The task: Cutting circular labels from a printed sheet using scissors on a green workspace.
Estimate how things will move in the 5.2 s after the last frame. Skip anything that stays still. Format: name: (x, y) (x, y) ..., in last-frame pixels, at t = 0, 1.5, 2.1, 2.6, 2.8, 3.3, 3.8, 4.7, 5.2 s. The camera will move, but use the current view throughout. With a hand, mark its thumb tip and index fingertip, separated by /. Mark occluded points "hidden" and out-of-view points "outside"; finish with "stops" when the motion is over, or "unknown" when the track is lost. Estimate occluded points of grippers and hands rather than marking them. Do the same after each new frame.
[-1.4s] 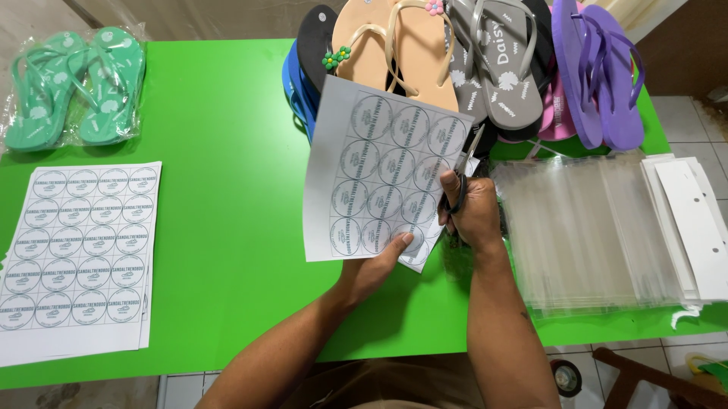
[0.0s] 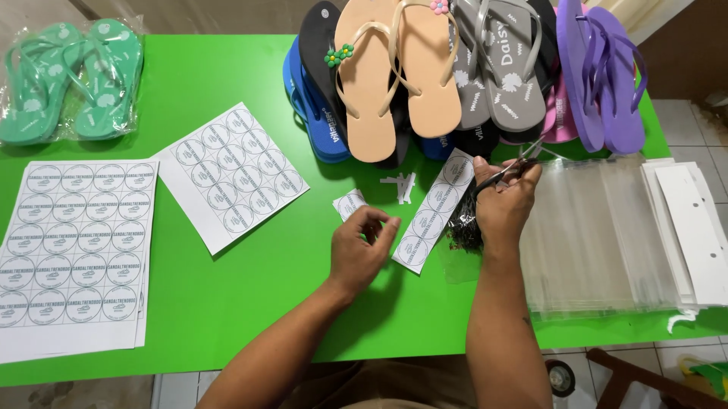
black-handled scissors: (510, 170) (434, 186) (438, 187) (421, 194) (430, 191) (434, 189) (429, 199) (399, 214) (384, 234)
paper strip of round labels: (436, 209) (343, 187) (339, 188) (341, 197) (342, 198) (361, 165) (351, 204) (312, 197) (323, 197)
left hand: (397, 219)/(390, 222) (342, 183)/(341, 187) (344, 180)/(350, 188) (383, 201)/(377, 204) (391, 205)/(384, 210) (338, 202)/(334, 195) (377, 201)/(373, 225) (361, 191)/(358, 191) (370, 195)/(365, 190)
right hand: (478, 155)/(504, 164) (404, 188)/(429, 178) (407, 188)/(430, 178) (389, 204)/(412, 186) (397, 198)/(420, 182) (399, 199)/(421, 184) (396, 213)/(414, 191) (385, 219)/(375, 229) (369, 243)/(372, 261)

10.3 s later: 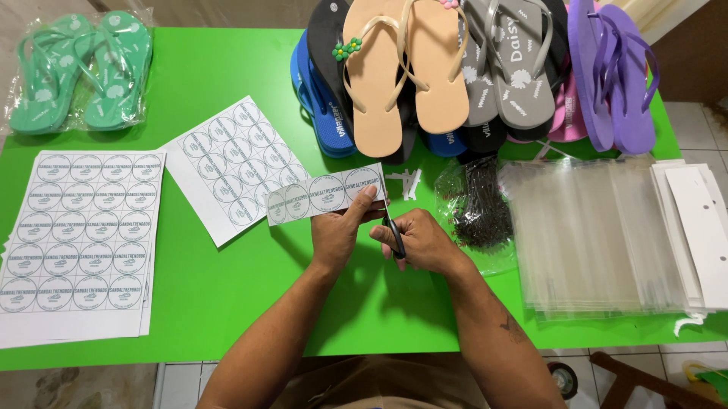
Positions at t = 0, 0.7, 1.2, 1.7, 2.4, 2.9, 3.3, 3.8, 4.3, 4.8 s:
black-handled scissors: (389, 220) (393, 218) (392, 218) (393, 217) (392, 218) (393, 217) (392, 217) (419, 197) (438, 189) (434, 191)
paper strip of round labels: (325, 193) (330, 199) (330, 198) (329, 197) (330, 198) (330, 198) (328, 198) (320, 190) (344, 198) (352, 174)
left hand: (376, 188)/(372, 189) (397, 181)/(382, 198) (391, 188)/(381, 189) (394, 181)/(383, 192) (396, 185)/(381, 197) (398, 183)/(381, 197) (399, 182)/(380, 195) (369, 186)/(364, 182) (393, 202)/(383, 213) (364, 179)/(358, 190)
right hand: (369, 228)/(387, 257) (373, 225)/(388, 254) (372, 225)/(389, 254) (372, 225)/(390, 254) (372, 224)/(390, 253) (373, 222)/(391, 251) (372, 223)/(391, 252) (418, 177)/(404, 223) (397, 195)/(414, 183) (394, 202)/(414, 184)

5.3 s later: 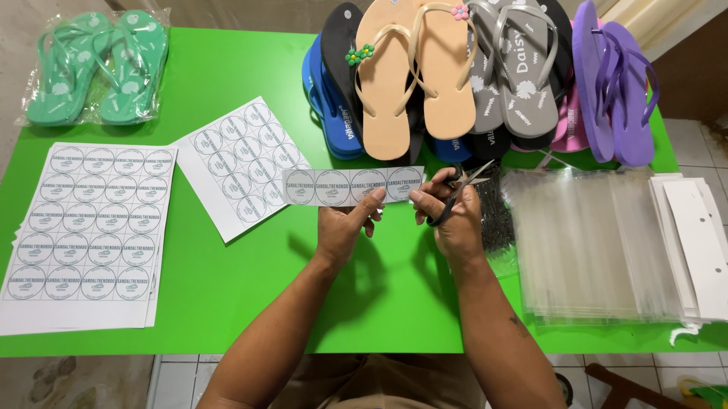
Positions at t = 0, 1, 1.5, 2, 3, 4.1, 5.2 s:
black-handled scissors: (454, 190) (392, 232) (392, 228) stops
right hand: (414, 192)/(435, 179) (374, 239)/(378, 260) (374, 234)/(381, 260) stops

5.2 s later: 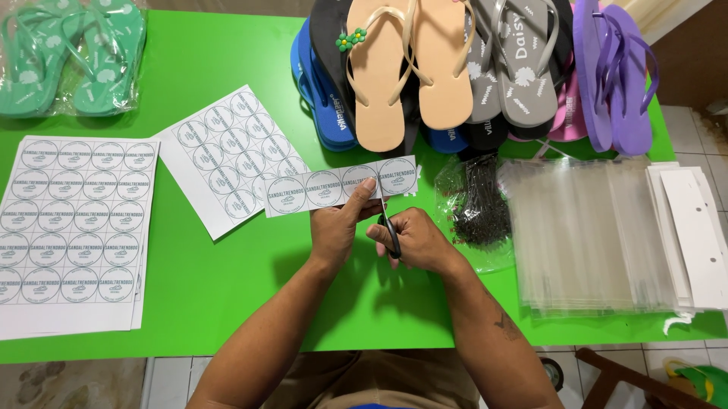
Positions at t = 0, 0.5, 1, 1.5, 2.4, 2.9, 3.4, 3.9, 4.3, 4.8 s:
black-handled scissors: (387, 220) (386, 220) (386, 219) (387, 217) (388, 217) (390, 215) (391, 216) (390, 216) (385, 220) (443, 191)
paper strip of round labels: (341, 186) (341, 185) (340, 185) (343, 185) (344, 186) (345, 188) (345, 190) (341, 192) (327, 193) (297, 179)
single square-cut label: hidden hidden hidden hidden hidden hidden hidden hidden (398, 187) (364, 164)
left hand: (378, 181)/(373, 186) (378, 177)/(374, 183) (377, 181)/(372, 184) (378, 184)/(372, 187) (378, 184)/(372, 184) (383, 187)/(373, 183) (387, 185)/(378, 184) (386, 191)/(373, 183) (386, 191)/(372, 180) (352, 172)/(331, 159)
right hand: (365, 226)/(381, 254) (365, 227)/(382, 255) (364, 226)/(382, 254) (365, 223)/(381, 252) (366, 225)/(384, 254) (368, 223)/(386, 252) (369, 222)/(385, 251) (369, 221)/(386, 251) (365, 228)/(385, 255) (394, 199)/(403, 181)

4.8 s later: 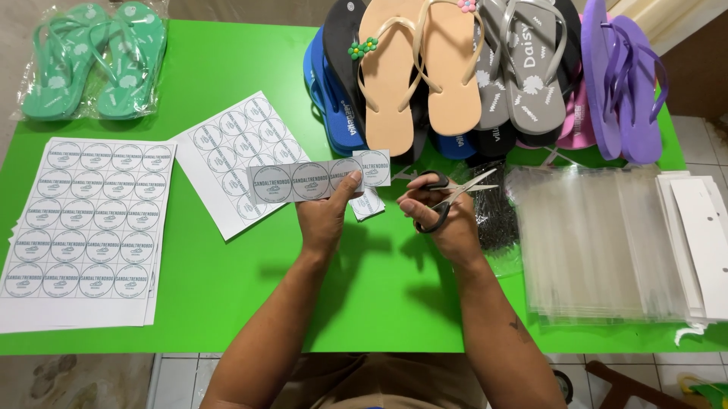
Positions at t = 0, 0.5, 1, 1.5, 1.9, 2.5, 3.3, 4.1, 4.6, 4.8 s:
black-handled scissors: (450, 195) (448, 186) (424, 190) (410, 189) (401, 191) (414, 188) (449, 182) (392, 228) stops
paper strip of round labels: (307, 182) (335, 177) (317, 174) (281, 173) (287, 174) (338, 179) (363, 176) (359, 174) (371, 181) (371, 183)
single square-cut label: (373, 168) (395, 201) (372, 193) (366, 198) (364, 200) (372, 204) (372, 204) (372, 204) hidden hidden
left hand: (361, 176)/(341, 164) (384, 201)/(373, 192) (368, 178)/(355, 175) (339, 160)/(315, 164) (346, 161)/(319, 162) (379, 172)/(370, 188) (375, 179)/(365, 185) (372, 169)/(370, 175) (385, 179)/(380, 186) (385, 180)/(379, 184)
right hand: (403, 203)/(411, 186) (407, 190)/(428, 181) (389, 192)/(411, 184) (377, 197)/(399, 186) (373, 200)/(396, 184) (382, 193)/(405, 185) (418, 179)/(441, 173) (376, 236)/(374, 252) (377, 227)/(382, 253) (377, 227)/(382, 255)

